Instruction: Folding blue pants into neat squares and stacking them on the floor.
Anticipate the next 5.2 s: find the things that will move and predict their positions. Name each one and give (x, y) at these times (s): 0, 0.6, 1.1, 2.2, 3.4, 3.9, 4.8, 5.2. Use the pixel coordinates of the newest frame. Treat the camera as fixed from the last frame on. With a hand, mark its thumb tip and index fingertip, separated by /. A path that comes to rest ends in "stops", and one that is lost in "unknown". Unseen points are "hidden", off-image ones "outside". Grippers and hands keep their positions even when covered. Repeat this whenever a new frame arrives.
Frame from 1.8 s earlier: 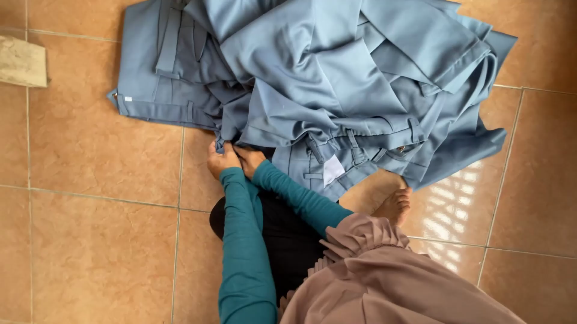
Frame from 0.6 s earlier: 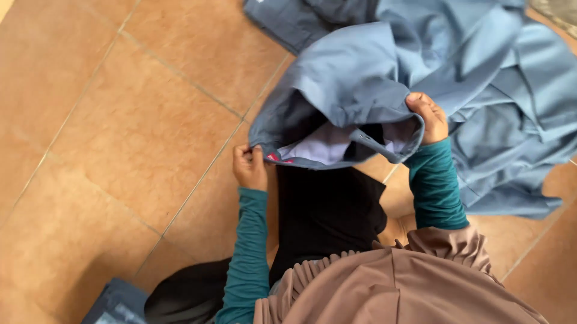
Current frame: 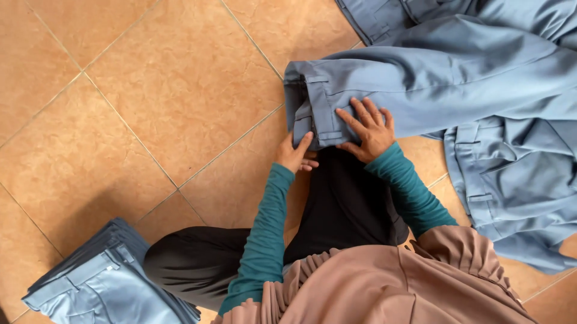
blue pants: (433, 86) (396, 87) (388, 86) (309, 95) (218, 122) (203, 132) (205, 132) (208, 133)
left hand: (312, 133)/(301, 125) (259, 133)/(258, 128) (263, 108)/(260, 103) (191, 128)/(180, 138) (143, 158)/(156, 149) (129, 199)/(121, 217) (227, 165)/(226, 163) (227, 174)/(227, 172)
right hand: (338, 146)/(340, 111) (331, 78)/(333, 92) (319, 72)/(319, 80) (256, 157)/(226, 134) (263, 165)/(238, 143) (265, 175)/(236, 161) (327, 100)/(325, 76) (332, 112)/(323, 100)

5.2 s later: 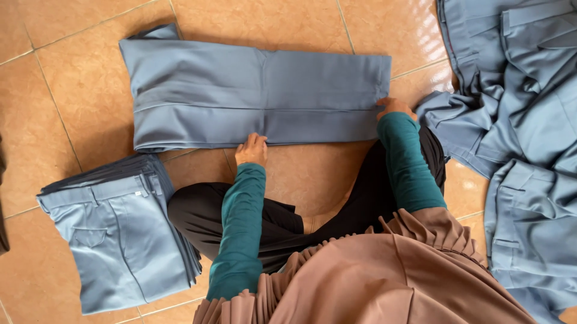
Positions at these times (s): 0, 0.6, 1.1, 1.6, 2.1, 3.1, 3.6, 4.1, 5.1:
blue pants: (260, 96) (260, 96) (262, 99) (275, 88) (304, 80) (271, 84) (265, 87) (261, 87) (311, 101)
left hand: (263, 141)/(264, 140) (264, 143)/(264, 142) (269, 148)/(266, 146) (294, 120)/(284, 107) (403, 104)/(399, 90) (290, 107)/(273, 91) (310, 91)/(301, 72) (309, 92)/(299, 74) (341, 145)/(334, 129)
right hand: (383, 116)/(378, 103) (378, 107)/(388, 88) (378, 108)/(390, 91) (404, 84)/(397, 71) (445, 34)/(445, 9) (321, 77)/(322, 63) (370, 54)/(381, 35) (338, 93)/(346, 73) (401, 97)/(406, 71)

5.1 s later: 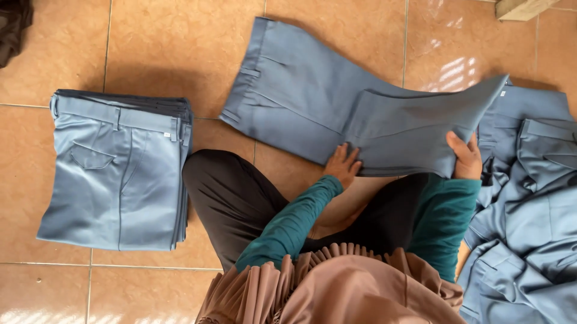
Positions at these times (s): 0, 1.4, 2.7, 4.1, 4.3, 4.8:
blue pants: (356, 112) (332, 121) stops
left hand: (359, 164)/(357, 148) (286, 151)/(271, 119) (317, 135)/(312, 116) (315, 137)/(309, 119) (313, 138)/(309, 120) (296, 135)/(283, 120)
right hand: (451, 135)/(458, 117) (365, 150)/(360, 141) (350, 97)/(354, 83) (363, 127)/(378, 115) (315, 156)/(322, 138) (331, 162)/(351, 141)

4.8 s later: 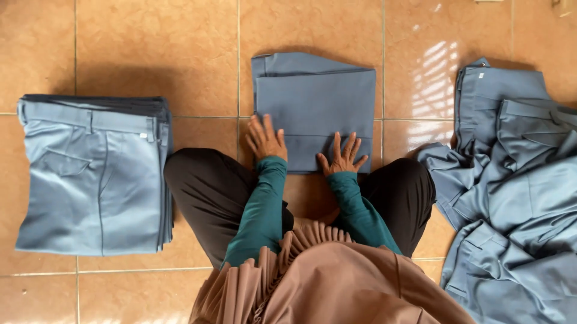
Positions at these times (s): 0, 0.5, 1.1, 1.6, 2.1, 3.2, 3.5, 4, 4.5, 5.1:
blue pants: (314, 112) (309, 119) (270, 108) (303, 113) (301, 115) (319, 115) stops
left hand: (281, 130)/(266, 115) (277, 142)/(249, 136) (317, 104)/(282, 80) (306, 170)/(307, 176) (331, 182)/(336, 175) (316, 119)/(314, 100) (279, 103)/(273, 84) (314, 148)/(310, 130) (283, 118)/(257, 111) (286, 115)/(276, 118)
right hand: (317, 155)/(337, 133) (311, 177)/(329, 139) (312, 151)/(320, 139) (336, 151)/(353, 134) (353, 105)/(359, 107) (339, 111)/(350, 97) (337, 111)/(348, 96) (326, 141)/(336, 124) (351, 125)/(367, 112) (356, 119)/(369, 119)

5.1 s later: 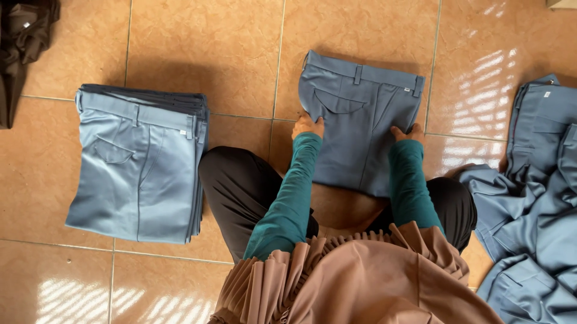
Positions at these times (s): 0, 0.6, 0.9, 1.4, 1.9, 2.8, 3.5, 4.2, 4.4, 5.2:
blue pants: (357, 121) (347, 120) (234, 111) (150, 164) (148, 160) (131, 170) stops
left hand: (321, 118)/(310, 120) (308, 100)/(290, 92) (187, 94)/(174, 86) (109, 165)/(96, 164) (114, 163)/(94, 159) (159, 109)/(138, 99) (162, 109)/(140, 100) (168, 116)/(143, 106) (168, 116)/(143, 106) (264, 90)/(247, 69)
right hand: (393, 127)/(408, 128) (385, 109)/(398, 101) (269, 109)/(309, 89) (183, 186)/(202, 158) (192, 181)/(208, 159) (172, 112)/(169, 96) (172, 113)/(171, 97) (173, 113)/(171, 98) (173, 113)/(171, 97) (268, 87)/(275, 68)

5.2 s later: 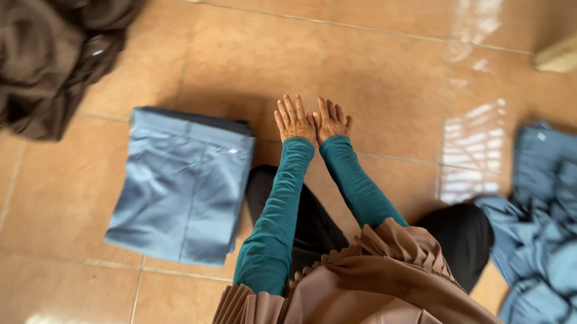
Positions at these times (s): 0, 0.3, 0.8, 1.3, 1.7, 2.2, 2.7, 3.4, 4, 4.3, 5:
blue pants: (545, 302) (545, 302) (545, 302) outside outside outside outside outside (512, 212) (454, 147) (388, 128)
left hand: (310, 115)/(297, 96) (412, 139)/(407, 119) (513, 235)/(522, 219) (487, 277)/(493, 267) (529, 245)/(508, 241) (503, 200)/(491, 193) (525, 208)/(533, 186) (509, 176)/(521, 154) (415, 116)/(412, 97) (320, 92)/(309, 74) (338, 152)/(315, 144)
right hand: (315, 113)/(321, 96) (421, 137)/(431, 126) (524, 242)/(536, 241) (514, 298)/(531, 308) (563, 252)/(567, 256) (502, 241)/(516, 234) outside (488, 240)/(519, 224) (463, 192)/(464, 167) (400, 150)/(398, 123) (397, 164)/(398, 152)

